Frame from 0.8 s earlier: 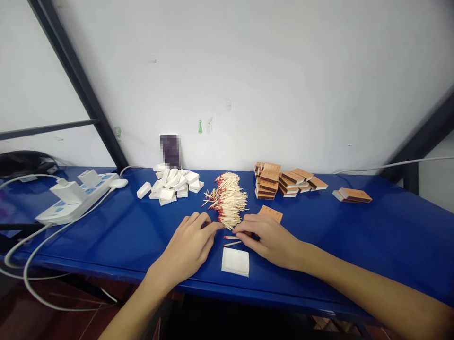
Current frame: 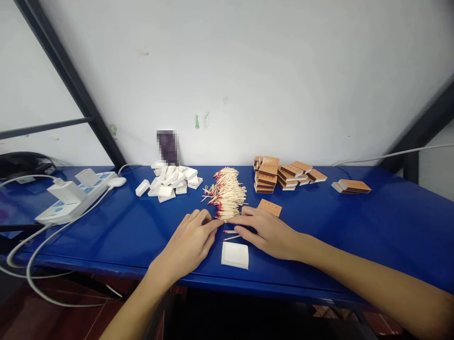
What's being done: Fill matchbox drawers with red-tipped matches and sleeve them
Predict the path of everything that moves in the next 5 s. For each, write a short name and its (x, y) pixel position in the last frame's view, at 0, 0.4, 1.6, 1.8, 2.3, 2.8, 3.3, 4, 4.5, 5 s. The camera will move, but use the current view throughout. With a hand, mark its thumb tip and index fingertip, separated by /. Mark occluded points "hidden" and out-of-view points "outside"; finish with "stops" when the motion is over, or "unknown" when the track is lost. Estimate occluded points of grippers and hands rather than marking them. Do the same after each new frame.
left hand: (214, 230)/(225, 223) (214, 230)/(227, 225) (213, 232)/(225, 237) (215, 233)/(225, 235) (213, 233)/(221, 236) (212, 232)/(222, 232) (212, 231)/(223, 225) (212, 229)/(221, 224) (212, 230)/(222, 223) (212, 229)/(220, 220)
right hand: (237, 227)/(229, 228) (239, 227)/(230, 228) (238, 232)/(239, 235) (240, 231)/(239, 234) (247, 227)/(238, 228) (245, 227)/(240, 231) (239, 234)/(241, 236) (239, 225)/(230, 228) stops

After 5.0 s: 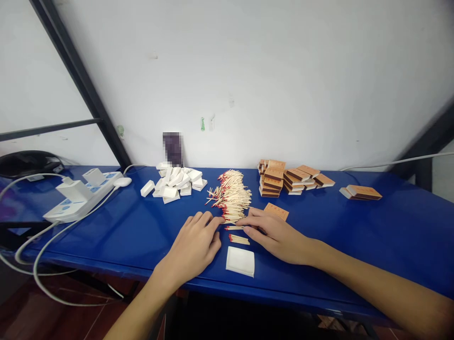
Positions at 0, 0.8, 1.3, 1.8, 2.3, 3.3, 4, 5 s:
left hand: (217, 231)/(225, 223) (217, 232)/(223, 229) (219, 234)/(227, 228) (220, 234)/(224, 234) (221, 234)/(226, 232) (223, 235)/(228, 230) (224, 234)/(229, 229) (225, 238)/(230, 231)
right hand: (245, 227)/(234, 229) (245, 228)/(238, 234) (246, 225)/(238, 230) (246, 227)/(241, 234) (241, 236)/(239, 233) (241, 244)/(240, 235) (241, 243)/(240, 235) (240, 236)/(240, 235)

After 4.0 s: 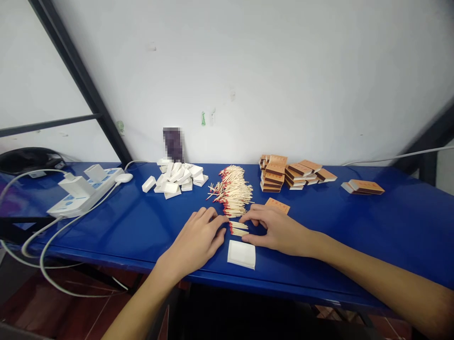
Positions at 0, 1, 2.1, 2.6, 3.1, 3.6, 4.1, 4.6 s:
small bunch of red-tipped matches: (239, 229) (238, 228) (237, 229) (236, 229) (235, 229) (234, 229) (236, 227) (239, 252)
left hand: (225, 229)/(230, 224) (227, 232)/(231, 225) (230, 232)/(232, 230) (232, 234)/(233, 228) (231, 231)/(229, 234) (232, 231)/(228, 233) (233, 230)/(231, 229) (235, 261)/(247, 236)
right hand: (242, 237)/(241, 229) (241, 230)/(241, 230) (240, 228)/(239, 232) (240, 229)/(238, 232) (239, 230)/(240, 233) (240, 228)/(238, 233) (244, 227)/(244, 233) (250, 253)/(252, 260)

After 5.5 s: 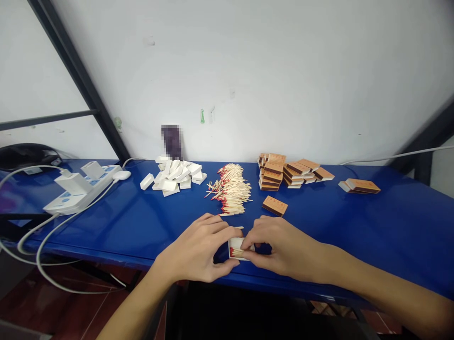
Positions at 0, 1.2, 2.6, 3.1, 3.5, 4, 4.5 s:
small bunch of red-tipped matches: hidden hidden hidden (228, 214) (229, 216) (229, 218) (232, 222)
left hand: (237, 262)/(242, 238) (231, 258)/(228, 248) (237, 259)/(234, 249) (219, 222)/(222, 213) (222, 225)/(223, 216) (224, 226)/(223, 220) (224, 230)/(226, 226)
right hand: (244, 254)/(245, 259) (242, 229)/(243, 233) (247, 220)/(250, 227) (244, 218)/(232, 215) (245, 218)/(234, 218) (244, 219)/(235, 220) (245, 220)/(242, 226)

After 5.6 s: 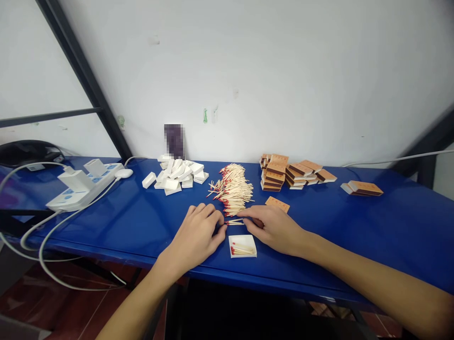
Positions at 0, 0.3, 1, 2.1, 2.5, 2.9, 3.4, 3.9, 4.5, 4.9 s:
left hand: (224, 224)/(220, 227) (226, 225)/(220, 233) (226, 226)/(226, 219) (227, 227)/(228, 224) (226, 227)/(226, 222) (226, 227)/(222, 226) (226, 226)/(223, 223) (226, 226)/(224, 224) (227, 226)/(227, 225) (221, 222)/(227, 217)
right hand: (246, 220)/(235, 218) (246, 221)/(233, 217) (246, 221)/(235, 219) (249, 222)/(244, 226) (249, 222)/(241, 224) (249, 222)/(240, 224) (249, 222)/(240, 224) (249, 222)/(238, 222) (249, 224)/(241, 228) (249, 223)/(241, 226)

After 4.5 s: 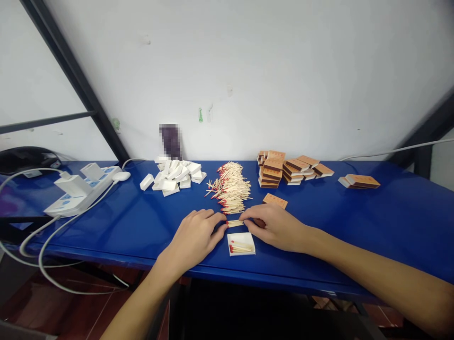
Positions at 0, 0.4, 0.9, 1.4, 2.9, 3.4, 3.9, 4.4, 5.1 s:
left hand: (225, 225)/(226, 224) (220, 221)/(226, 216) (221, 222)/(227, 213) (222, 222)/(227, 214) (223, 224)/(228, 215) (223, 224)/(230, 214) (224, 224)/(230, 215) (224, 225)/(229, 215) (223, 224)/(226, 218)
right hand: (247, 222)/(240, 227) (248, 221)/(240, 224) (248, 218)/(234, 215) (248, 218)/(233, 216) (248, 219)/(233, 214) (248, 219)/(235, 214) (248, 220)/(233, 215) (248, 220)/(236, 220) (249, 219)/(236, 219)

